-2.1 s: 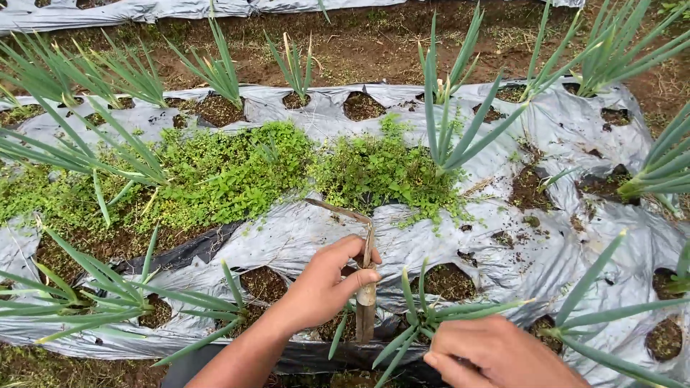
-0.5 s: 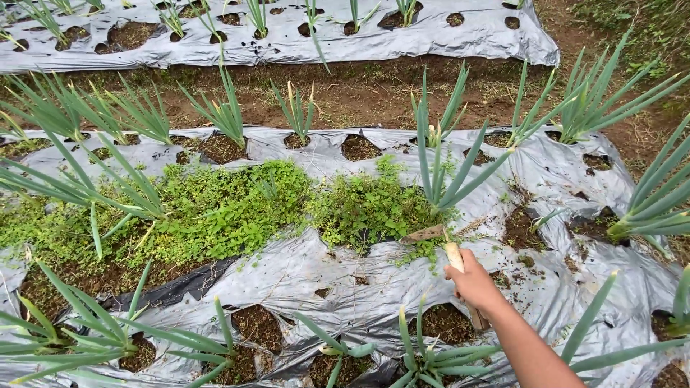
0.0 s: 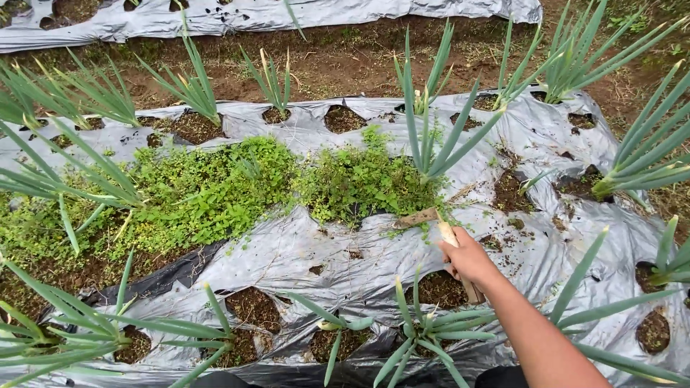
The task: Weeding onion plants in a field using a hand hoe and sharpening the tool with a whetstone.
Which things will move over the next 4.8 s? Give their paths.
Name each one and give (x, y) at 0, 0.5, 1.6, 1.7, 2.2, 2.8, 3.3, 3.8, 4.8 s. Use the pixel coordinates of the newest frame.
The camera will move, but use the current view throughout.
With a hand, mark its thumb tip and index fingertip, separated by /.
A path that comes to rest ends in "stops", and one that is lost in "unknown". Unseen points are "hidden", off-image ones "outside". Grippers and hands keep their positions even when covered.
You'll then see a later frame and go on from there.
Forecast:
small hand hoe with wooden handle: (448, 237) (430, 231) (488, 226) (488, 226) (520, 220) (513, 217) (483, 218) (484, 218) (461, 212)
right hand: (442, 244)/(449, 235) (423, 235)/(426, 235) (482, 225)/(484, 227) (482, 226)/(484, 227) (513, 222)/(517, 218) (507, 221)/(510, 220) (478, 224)/(480, 219) (478, 230)/(484, 219) (458, 220)/(464, 210)

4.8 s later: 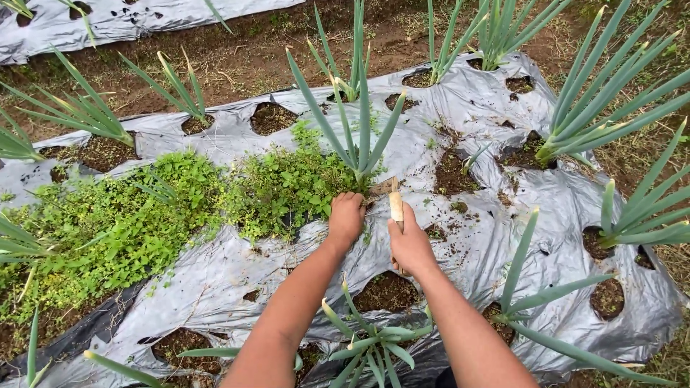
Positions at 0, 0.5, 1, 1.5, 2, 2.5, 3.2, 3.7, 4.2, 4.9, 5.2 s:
small hand hoe with wooden handle: (397, 209) (388, 211) (402, 207) (407, 209) (400, 217) (417, 208) (395, 216) (395, 214) (407, 209) (392, 216) (391, 222)
left hand: (365, 208)/(363, 203) (363, 210)/(363, 206) (357, 207)/(361, 200) (358, 211)/(363, 203) (355, 214)/(359, 208) (353, 210)/(357, 202) (352, 211)/(356, 203) (349, 207)/(354, 199) (350, 201)/(352, 193) (344, 211)/(353, 205) (345, 212)/(354, 208)
right hand: (392, 219)/(402, 205) (385, 224)/(395, 211) (397, 219)/(407, 207) (405, 218)/(410, 215) (392, 227)/(403, 230) (408, 223)/(420, 219) (386, 229)/(397, 222) (388, 230)/(400, 225) (394, 223)/(408, 216) (383, 229)/(394, 224) (384, 236)/(394, 230)

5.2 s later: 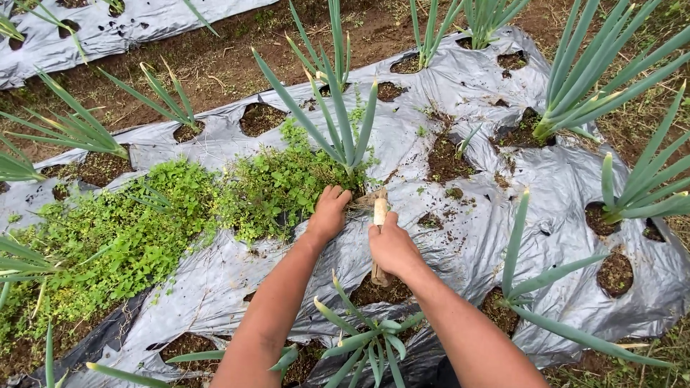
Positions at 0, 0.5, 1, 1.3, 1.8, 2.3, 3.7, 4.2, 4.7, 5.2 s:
small hand hoe with wooden handle: (381, 213) (390, 203) (392, 197) (390, 194) (394, 193) (395, 191) (366, 220) (380, 213) (365, 210) (366, 212)
left hand: (340, 206)/(348, 201) (326, 196)/(330, 189) (350, 192)/(338, 184) (347, 189)/(339, 182) (328, 190)/(329, 181) (349, 187)/(341, 178) (335, 210)/(337, 202) (328, 201)/(329, 194) (341, 203)/(336, 196) (335, 206)/(335, 197)
right hand: (374, 229)/(385, 221) (380, 220)/(392, 213) (375, 208)/(390, 202) (373, 207)/(390, 200) (376, 206)/(392, 197) (376, 204)/(392, 197) (356, 237)/(370, 225) (372, 229)/(384, 218) (354, 225)/(367, 218) (353, 227)/(367, 224)

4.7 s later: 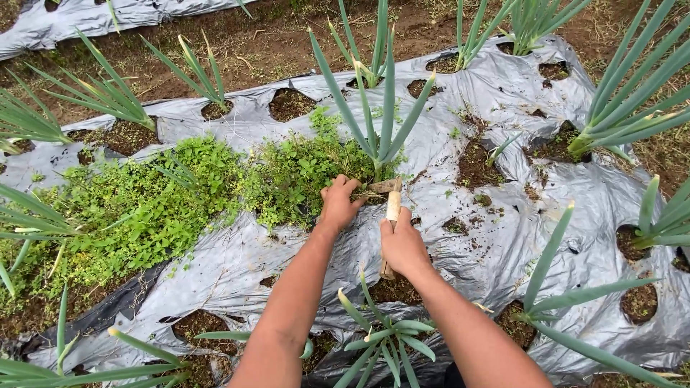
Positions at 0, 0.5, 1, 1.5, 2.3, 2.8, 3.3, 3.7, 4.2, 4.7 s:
left hand: (363, 198)/(359, 191) (356, 201)/(357, 192) (354, 200)/(356, 191) (352, 198)/(355, 188) (352, 195)/(352, 186) (347, 193)/(351, 185) (347, 202)/(348, 193) (343, 197)/(351, 191) stops
right hand: (382, 222)/(394, 216) (380, 223)/(392, 222) (388, 225)/(400, 225) (399, 223)/(411, 221) (389, 221)/(401, 215) (391, 223)/(403, 216) (396, 225)/(405, 216) (395, 223)/(403, 215) (392, 221)/(394, 225) (385, 228)/(390, 230)

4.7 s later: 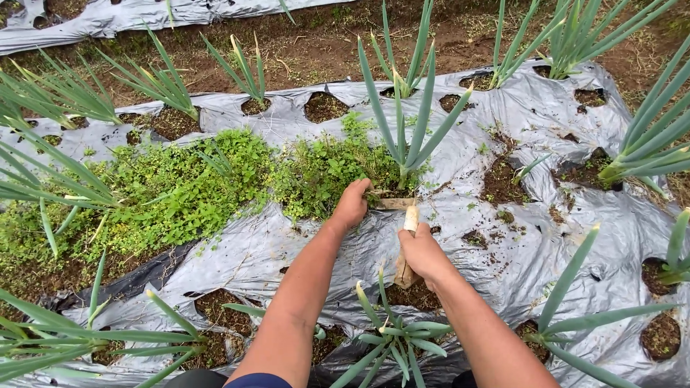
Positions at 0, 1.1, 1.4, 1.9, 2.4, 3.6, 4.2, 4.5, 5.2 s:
small hand hoe with wooden handle: (411, 221) (432, 214) (442, 213) (451, 208) (462, 207) (461, 207) stops
left hand: (363, 202)/(371, 195) (373, 193)/(376, 190) (344, 184)/(349, 174) (374, 198)/(378, 180) (407, 195)/(420, 185) (396, 187)/(399, 185) (386, 181)/(382, 176) (380, 180)/(376, 170) (382, 181)/(381, 176)
right hand: (405, 232)/(409, 236) (417, 223)/(424, 231) (427, 223)/(432, 229) (437, 215)/(442, 219) (446, 215)/(452, 219) (445, 215)/(449, 222) (441, 215)/(450, 222) (437, 213)/(448, 219) (434, 212)/(448, 216)

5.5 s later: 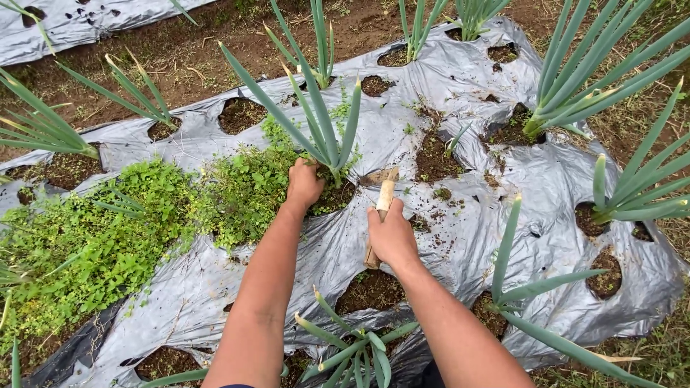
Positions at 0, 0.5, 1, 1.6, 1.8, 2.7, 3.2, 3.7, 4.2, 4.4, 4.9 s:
small hand hoe with wooden handle: (385, 197) (373, 190) (367, 189) (351, 191) (357, 186) (380, 198) (379, 210) (373, 210) stops
left hand: (323, 183)/(317, 181) (326, 183)/(320, 178) (332, 178)/(326, 178) (329, 177)/(320, 180) (327, 178)/(321, 179) (301, 183)/(306, 181) (266, 213)/(261, 209) (336, 205)/(334, 193) (334, 202)/(332, 196) (344, 212)/(342, 206) (324, 201)/(319, 202)
right hand: (364, 212)/(382, 209) (357, 204)/(372, 199) (352, 203)/(362, 199) (338, 205)/(355, 193) (343, 202)/(357, 193) (363, 214)/(379, 207) (361, 231)/(379, 225) (364, 229)/(375, 221) (362, 225)/(373, 220) (361, 226)/(373, 218) (357, 228)/(372, 220)

